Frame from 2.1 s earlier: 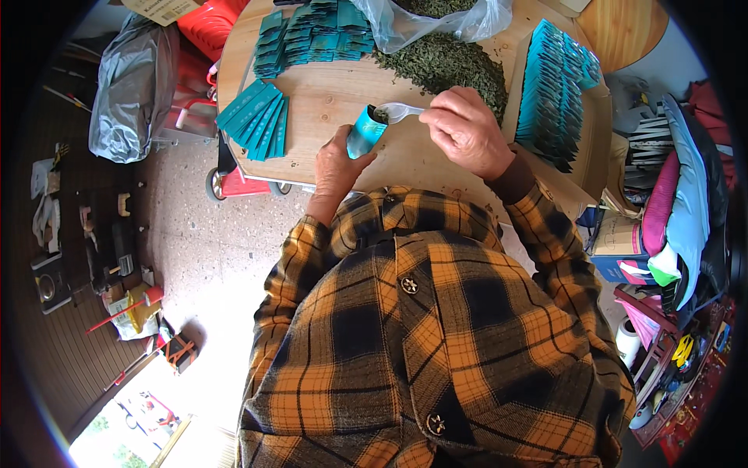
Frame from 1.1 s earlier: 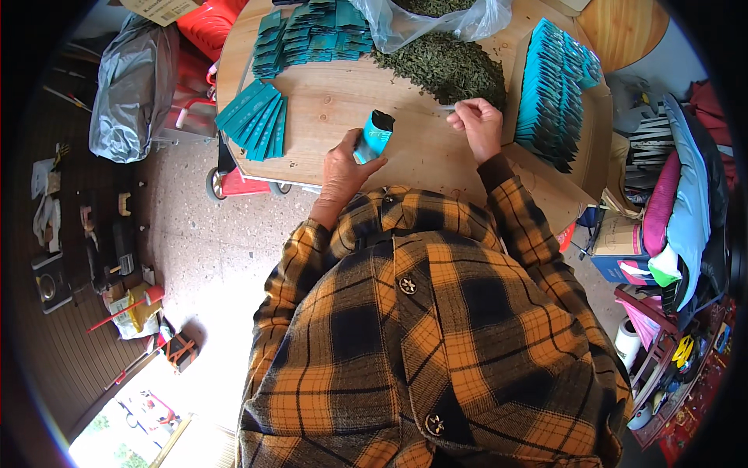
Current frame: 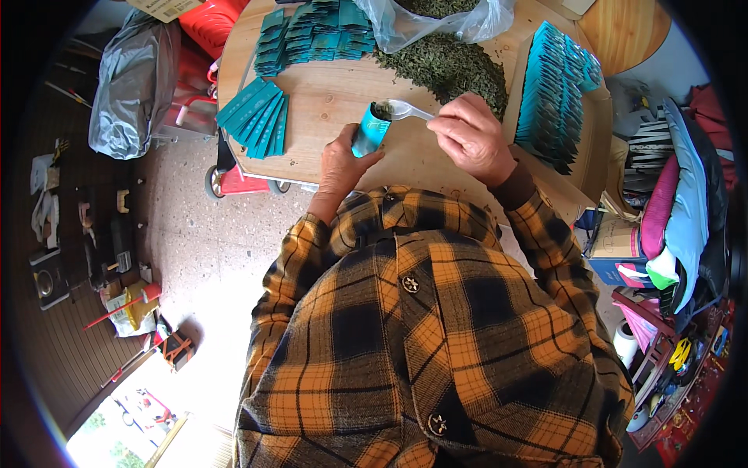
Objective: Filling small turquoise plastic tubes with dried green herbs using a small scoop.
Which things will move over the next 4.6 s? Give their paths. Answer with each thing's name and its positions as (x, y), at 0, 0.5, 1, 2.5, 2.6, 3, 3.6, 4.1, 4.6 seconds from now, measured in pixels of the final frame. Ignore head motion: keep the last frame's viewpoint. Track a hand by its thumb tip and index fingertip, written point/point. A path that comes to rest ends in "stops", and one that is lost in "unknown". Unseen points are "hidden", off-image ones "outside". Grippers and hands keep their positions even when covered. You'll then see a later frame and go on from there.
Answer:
turquoise pouch: (370, 129) (369, 129) (369, 138) (602, 118) (610, 118) (607, 109) (582, 96) (575, 95) (575, 95)
left hand: (381, 154)/(359, 129) (379, 154)/(358, 130) (388, 156)/(375, 119) (364, 152)/(360, 139) (364, 152)/(361, 139) (362, 156)/(362, 144) (356, 155)/(363, 145) stops
right hand: (443, 128)/(436, 123) (443, 124)/(437, 118) (434, 132)/(428, 119) (628, 145)/(629, 140) (637, 144)/(638, 140) (625, 117)/(625, 116) (596, 98)/(596, 98) (587, 97)/(588, 95) (587, 96)/(587, 94)

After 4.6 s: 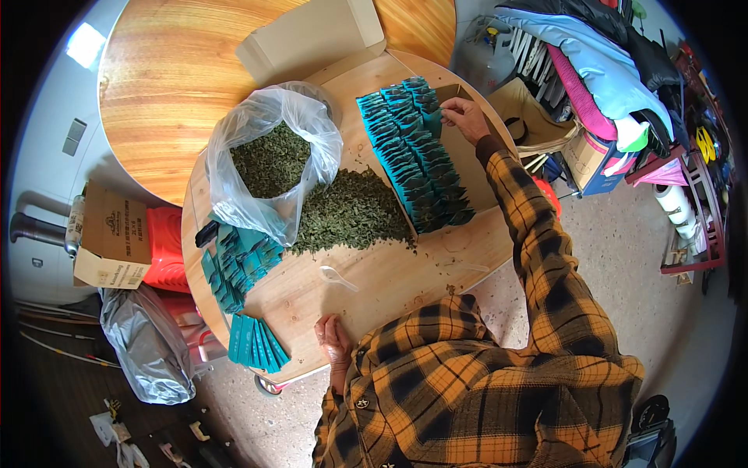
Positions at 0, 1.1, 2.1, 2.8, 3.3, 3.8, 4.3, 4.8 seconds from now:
right hand: (441, 111)/(440, 109) (439, 123)/(438, 118) (440, 123)/(439, 122) (442, 126)/(441, 124) (442, 128)/(439, 120) (441, 130)/(439, 124) stops

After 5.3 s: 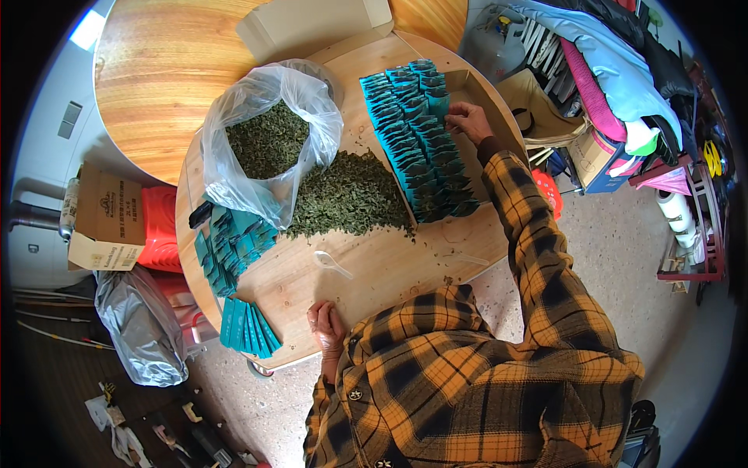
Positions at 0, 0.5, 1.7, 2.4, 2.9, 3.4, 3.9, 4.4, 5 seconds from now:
fanned stack of turquoise pouches: (247, 328) (247, 328) (247, 328) (264, 317) (275, 316) (272, 325) stops
left hand: (331, 310)/(332, 303) (331, 310)/(332, 303) (256, 316)/(237, 315) (276, 311)/(248, 311) (263, 305)/(247, 307) (267, 308)/(255, 303) (254, 312)/(255, 313) (253, 307)/(254, 310) (266, 311)/(266, 314)
right hand: (446, 117)/(446, 113) (451, 115)/(448, 109) (348, 280)/(343, 283) (344, 266)/(339, 268) (350, 263)/(344, 266) (353, 267)/(348, 269) (354, 269)/(348, 271) (338, 273)/(332, 270) (299, 279)/(306, 281)

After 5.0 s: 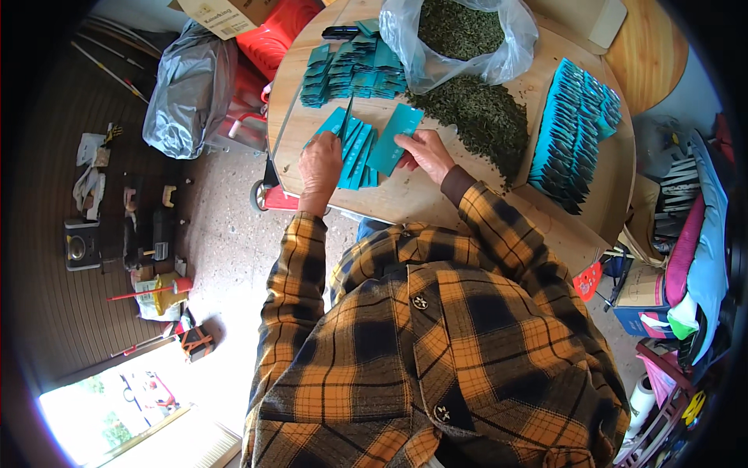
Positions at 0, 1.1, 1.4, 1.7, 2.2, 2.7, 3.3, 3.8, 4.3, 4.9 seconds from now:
turquoise pouch: (346, 122) (384, 147) (376, 156) (403, 173) (432, 190) (428, 195) (420, 193) (410, 191) (405, 187) (405, 186)
turquoise pouch: (395, 139) (379, 138) stops
left hand: (337, 139)/(333, 142) (402, 166)/(389, 152) (406, 175)/(382, 153) (412, 189)/(391, 152) (418, 204)/(418, 169) (423, 210)/(419, 171) (410, 207)/(411, 170) (412, 201)/(403, 170) stops
right hand: (393, 136)/(394, 144) (412, 174)/(410, 163) (405, 190)/(403, 173) (421, 165)/(414, 153) (435, 189)/(430, 183) (429, 195)/(422, 197) (425, 193)/(421, 193) (424, 172)/(423, 169) (437, 172)/(451, 166) (452, 157)/(459, 156)

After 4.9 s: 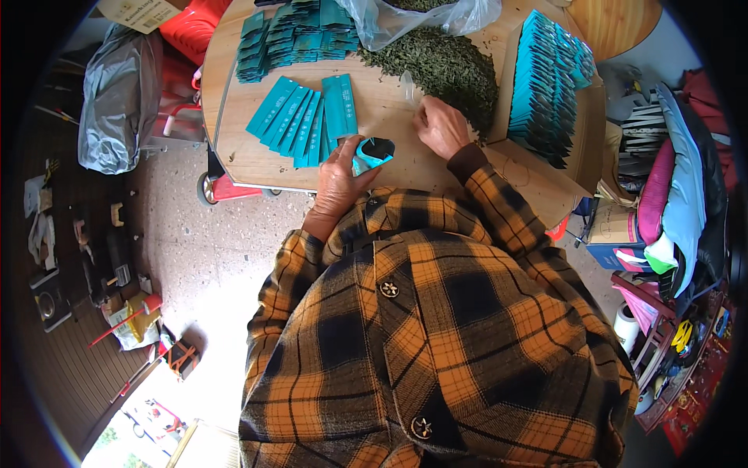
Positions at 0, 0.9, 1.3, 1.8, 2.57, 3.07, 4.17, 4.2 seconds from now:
clear plastic spoon: (409, 91) (420, 83) (430, 94) (422, 113) (406, 128) (426, 117) (442, 104) (440, 104)
turquoise pouch: (372, 154) (374, 153) (373, 149) (374, 141) (378, 139) stops
right hand: (418, 116)/(425, 114) (431, 92)/(432, 89) (446, 105)/(443, 99) (453, 123)/(449, 116) (429, 135)/(430, 132) (455, 126)/(448, 121) (464, 122)/(460, 110) (464, 124)/(459, 112)

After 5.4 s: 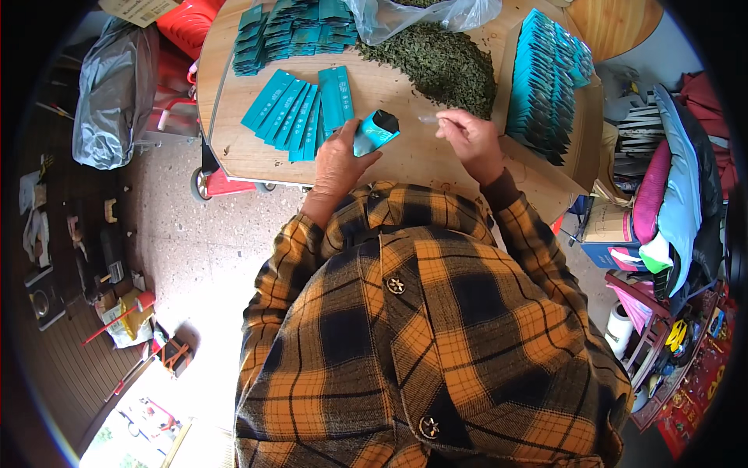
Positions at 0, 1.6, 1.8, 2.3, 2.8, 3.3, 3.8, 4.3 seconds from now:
clear plastic spoon: (429, 119) (407, 115) (413, 108) (431, 106) (443, 105) (422, 108) (406, 116) (415, 108)
right hand: (444, 122)/(439, 118) (442, 139)/(430, 135) (445, 133)/(440, 128) (458, 124)/(456, 125) (450, 104)/(448, 97) (447, 124)/(443, 117) (435, 141)/(424, 136) (438, 126)/(433, 118)

